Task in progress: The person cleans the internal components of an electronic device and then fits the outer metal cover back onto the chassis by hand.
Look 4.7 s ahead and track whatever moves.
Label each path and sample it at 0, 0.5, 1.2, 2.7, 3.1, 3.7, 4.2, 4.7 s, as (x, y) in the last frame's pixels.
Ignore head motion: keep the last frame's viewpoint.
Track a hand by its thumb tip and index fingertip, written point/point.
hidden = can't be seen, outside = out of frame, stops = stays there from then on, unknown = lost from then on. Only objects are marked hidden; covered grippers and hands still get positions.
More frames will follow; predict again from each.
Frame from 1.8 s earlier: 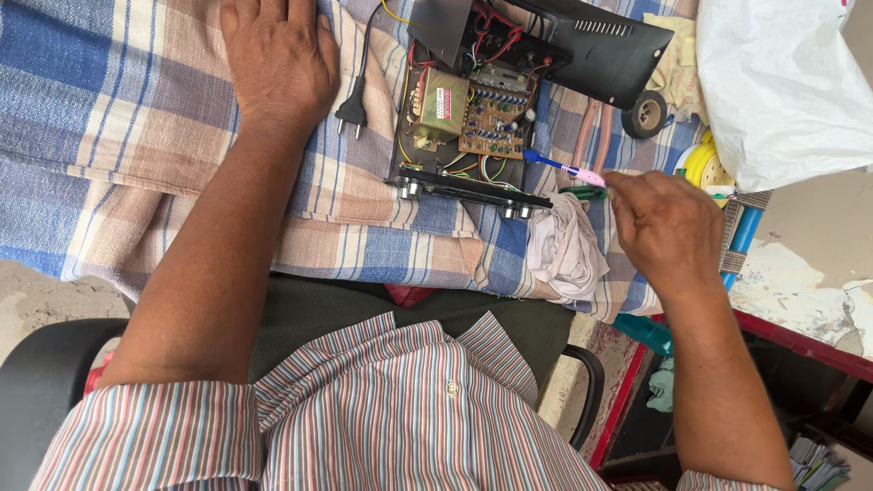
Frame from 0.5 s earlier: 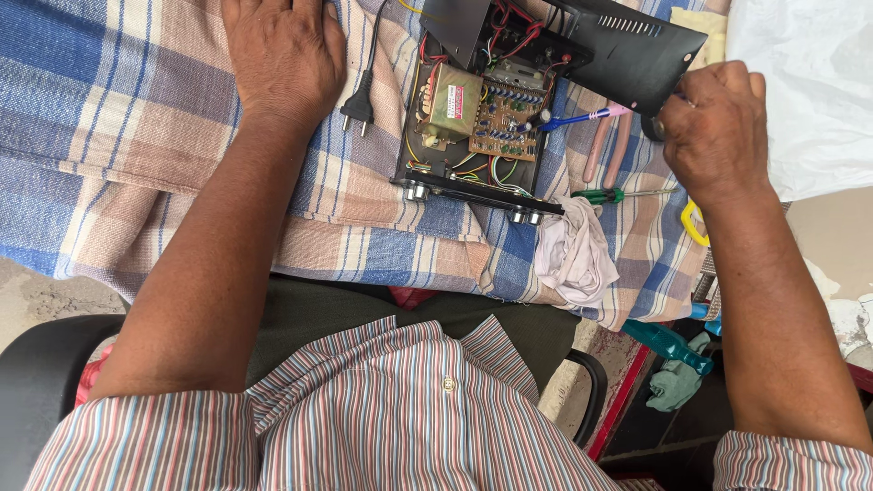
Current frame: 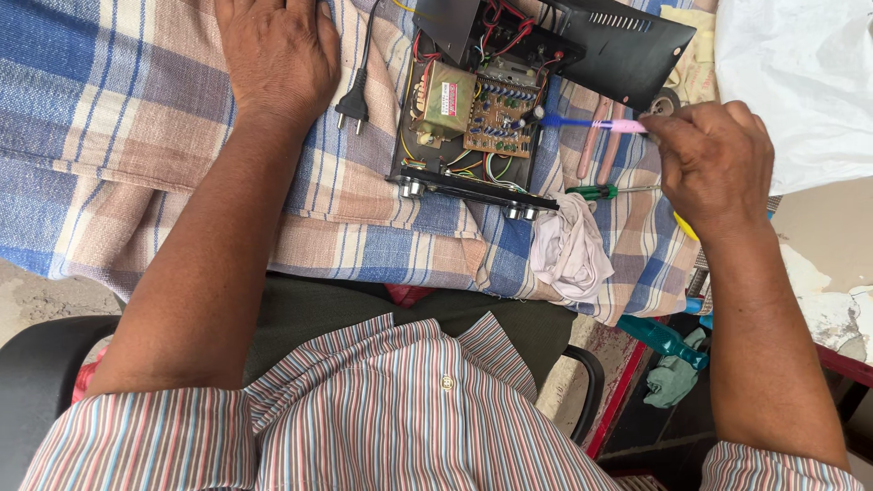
blue and pink toothbrush: (626, 125) (601, 155) (599, 180) (669, 173) (505, 121) (448, 96) (449, 102) (448, 77)
right hand: (667, 136)/(650, 130) (645, 148)/(618, 151) (625, 182)/(612, 169) (681, 189)/(677, 165) (524, 136)/(519, 110) (473, 116)/(456, 94) (478, 132)/(462, 107) (464, 104)/(446, 85)

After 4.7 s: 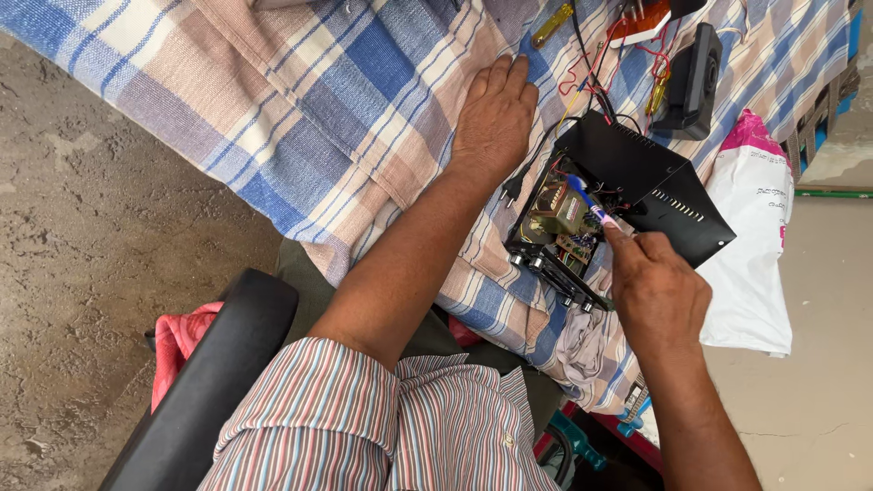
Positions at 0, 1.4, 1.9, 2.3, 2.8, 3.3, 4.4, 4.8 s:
blue and pink toothbrush: (608, 224) (585, 214) (581, 210) (577, 205) (569, 202) (590, 215) (535, 223) (545, 200)
left hand: (518, 110)/(524, 90) (517, 108)/(525, 85) (518, 110)/(525, 86) (515, 109)/(524, 85) (513, 110)/(523, 86) (542, 126)/(540, 113) (530, 242)/(526, 238) (539, 205)/(542, 191)
right hand: (611, 244)/(605, 227) (602, 233)/(587, 216) (584, 227)/(591, 221) (579, 224)/(586, 220) (572, 217)/(576, 214) (595, 225)/(599, 218) (536, 362)/(558, 336) (509, 370)/(516, 365)

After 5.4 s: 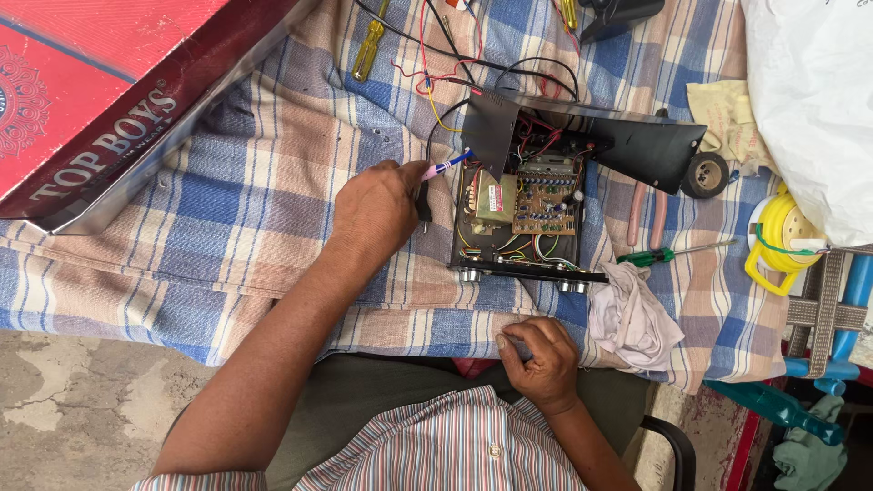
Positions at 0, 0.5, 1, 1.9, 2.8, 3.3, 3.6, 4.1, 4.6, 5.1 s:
blue and pink toothbrush: (428, 173) (422, 179) (420, 165) (414, 176) (412, 172) (389, 141) (402, 159) (389, 151) (376, 170) (376, 170)
left hand: (413, 198)/(423, 169) (408, 194)/(417, 177) (403, 182)/(415, 173) (395, 180)/(405, 177) (386, 172)/(394, 171) (359, 158)/(376, 144) (386, 171)/(391, 169) (381, 162)/(386, 154) (460, 160)/(462, 162) (463, 159)/(468, 162)

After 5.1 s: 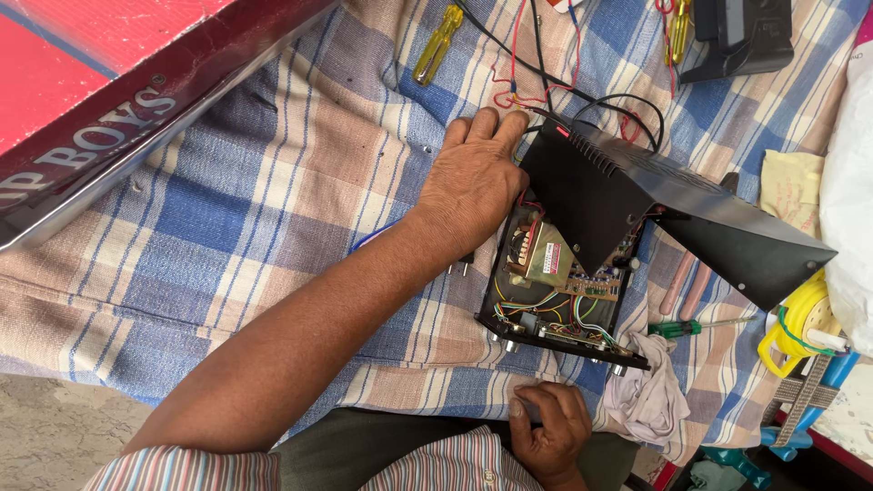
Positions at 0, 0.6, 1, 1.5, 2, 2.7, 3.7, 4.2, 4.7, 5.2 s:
tiny whitish component: hidden hidden hidden (457, 444) (456, 473) (457, 481) (452, 471) stops
left hand: (510, 195)/(513, 198) (517, 178)/(519, 170) (427, 242)/(422, 257) (440, 442)/(455, 442) (439, 474)/(458, 468) (443, 490)/(459, 477) (444, 486)/(451, 474) (442, 487)/(450, 473) (442, 476)/(451, 466) (442, 474)/(449, 469)
right hand: (514, 397)/(524, 390) (519, 391)/(525, 384) (517, 390)/(523, 381) (465, 465)/(468, 439) outside/(465, 476) (466, 490)/(465, 474) (462, 480)/(458, 466) stops

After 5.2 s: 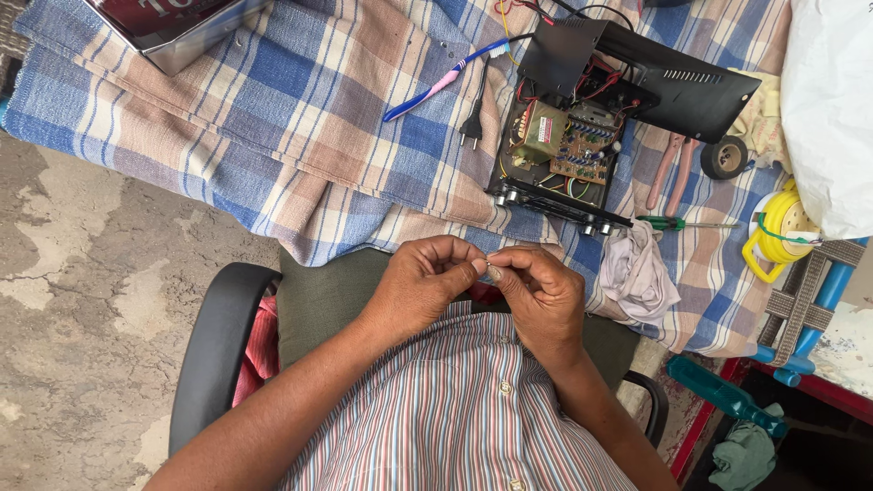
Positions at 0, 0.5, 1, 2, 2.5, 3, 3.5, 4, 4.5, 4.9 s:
tiny whitish component: (487, 262) (486, 265) (484, 264) (486, 229) (495, 168) (504, 172) (499, 201) stops
left hand: (479, 266)/(484, 270) (479, 269)/(483, 273) (478, 269)/(483, 273) (478, 233)/(483, 238) (491, 166)/(491, 173) (505, 173)/(503, 176) (496, 205)/(499, 207) (490, 205)/(494, 209) stops
right hand: (492, 270)/(494, 260) (492, 271)/(496, 262) (492, 272)/(494, 262) (608, 305)/(611, 294) (587, 280)/(591, 274) (585, 279)/(588, 273) stops

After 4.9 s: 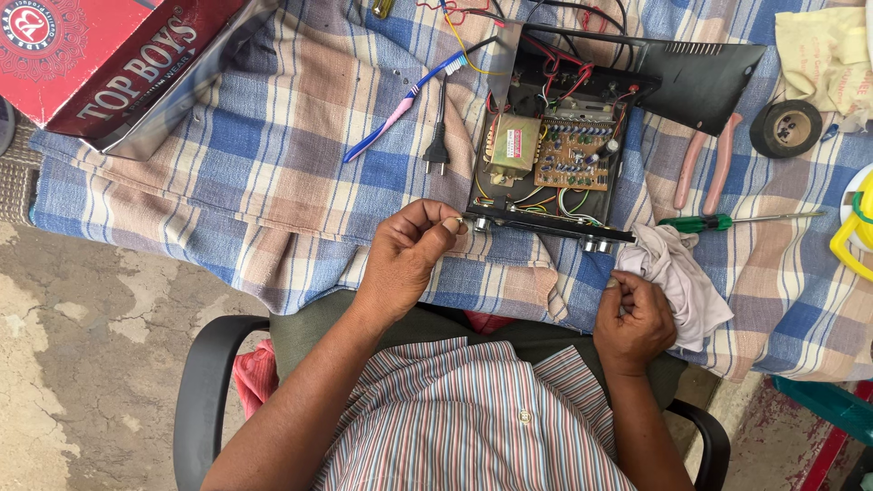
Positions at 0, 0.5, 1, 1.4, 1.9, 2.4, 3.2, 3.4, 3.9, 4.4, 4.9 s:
tiny whitish component: (460, 220) (461, 217) (482, 250) (498, 275) (518, 305) (568, 308) (702, 172) (703, 172) (717, 165) hidden hidden
left hand: (451, 225)/(461, 226) (455, 223)/(463, 223) (421, 199)/(435, 211) (428, 222)/(434, 230) (515, 316)/(515, 319) (527, 291)/(518, 304) (441, 189)/(428, 198) stops
right hand: (616, 279)/(616, 275) (612, 280)/(614, 275) (612, 282)/(613, 277) (623, 285)/(627, 275) (526, 326)/(527, 305) (571, 316)/(575, 307) (712, 166)/(713, 164) (713, 167)/(717, 167) (726, 159)/(729, 159) (729, 164)/(751, 154) (808, 184)/(812, 180)

